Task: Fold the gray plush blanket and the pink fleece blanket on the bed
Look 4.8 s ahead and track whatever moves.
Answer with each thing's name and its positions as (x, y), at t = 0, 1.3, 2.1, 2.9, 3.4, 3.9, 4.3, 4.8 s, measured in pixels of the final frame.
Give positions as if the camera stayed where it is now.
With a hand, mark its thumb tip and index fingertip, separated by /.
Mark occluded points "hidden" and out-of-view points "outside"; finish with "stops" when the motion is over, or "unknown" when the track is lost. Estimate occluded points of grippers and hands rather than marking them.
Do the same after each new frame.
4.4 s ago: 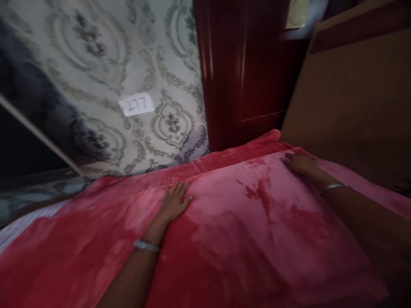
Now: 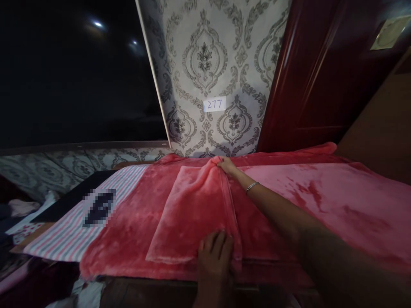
pink fleece blanket: (276, 205) (286, 211) (274, 206) (281, 214) (284, 210) (291, 209) (291, 206) (301, 211)
left hand: (225, 253)/(232, 237) (213, 192)/(218, 188) unknown
right hand: (215, 164)/(213, 162) (227, 176)/(226, 165) (231, 179)/(225, 172) (229, 178)/(232, 165) (232, 175)/(234, 166) (243, 225)/(242, 202) (254, 222)/(248, 215) (265, 216)/(260, 227)

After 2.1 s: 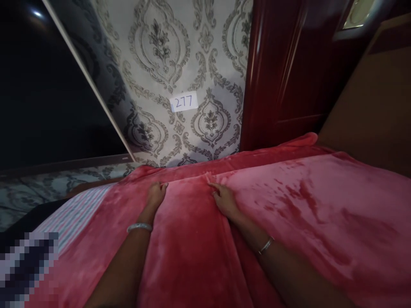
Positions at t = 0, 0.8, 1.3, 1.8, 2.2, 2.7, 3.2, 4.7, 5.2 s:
pink fleece blanket: (266, 222) (274, 228) (276, 222) (281, 226) (279, 220) (288, 227) (285, 226) (280, 216) (287, 235)
right hand: (214, 193)/(206, 184) (212, 193)/(214, 175) (214, 189)/(216, 176) (230, 270)/(227, 229) (245, 264)/(237, 250) (257, 259)/(253, 270) (252, 268)/(257, 272) (225, 196)/(225, 183) (256, 271)/(252, 228)

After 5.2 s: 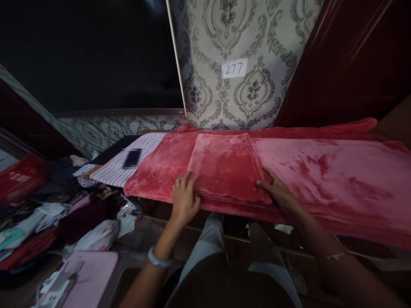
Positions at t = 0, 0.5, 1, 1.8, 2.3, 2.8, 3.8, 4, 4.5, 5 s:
pink fleece blanket: (286, 171) (289, 172) (292, 173) (289, 170) (275, 172) (274, 173) (282, 165) (278, 171) (281, 172) (281, 172)
left hand: (197, 193)/(200, 175) (179, 188)/(182, 178) (182, 187)/(181, 178) (206, 171)/(206, 164) (244, 132)/(241, 136) (241, 135)/(242, 137) unknown
right hand: (256, 179)/(261, 167) (255, 183)/(260, 168) (256, 191)/(260, 165) (232, 190)/(231, 173) (235, 191)/(233, 170) (231, 186)/(226, 176) (233, 155)/(235, 141) (228, 140)/(232, 130) (229, 143)/(235, 138) (226, 159)/(230, 147)

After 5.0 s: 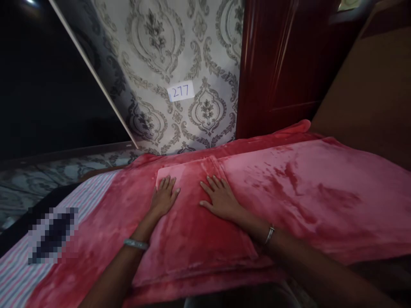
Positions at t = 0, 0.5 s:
left hand: (177, 188)/(174, 178) (176, 198)/(175, 184)
right hand: (197, 200)/(199, 181) (207, 207)/(210, 183)

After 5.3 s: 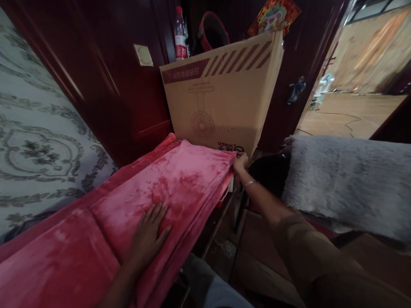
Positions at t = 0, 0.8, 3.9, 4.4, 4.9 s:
pink fleece blanket: (135, 214) (138, 212) (157, 207) (155, 214) (152, 202)
left hand: (166, 225)/(167, 207) (170, 234)/(176, 213) (150, 172)/(146, 175) (131, 182)/(124, 191) (136, 184)/(134, 179)
right hand: (231, 152)/(234, 150) (198, 169)/(201, 160) (202, 173)/(202, 166) (202, 174)/(203, 166) (199, 170)/(201, 162)

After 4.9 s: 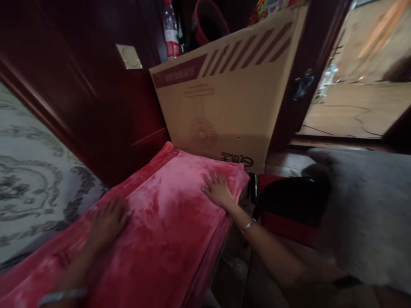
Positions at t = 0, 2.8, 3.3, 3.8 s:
pink fleece blanket: (148, 231) hidden (104, 300) outside
left hand: (127, 212)/(126, 204) (205, 248)/(204, 219) (169, 231)/(177, 219) (89, 274)/(101, 257)

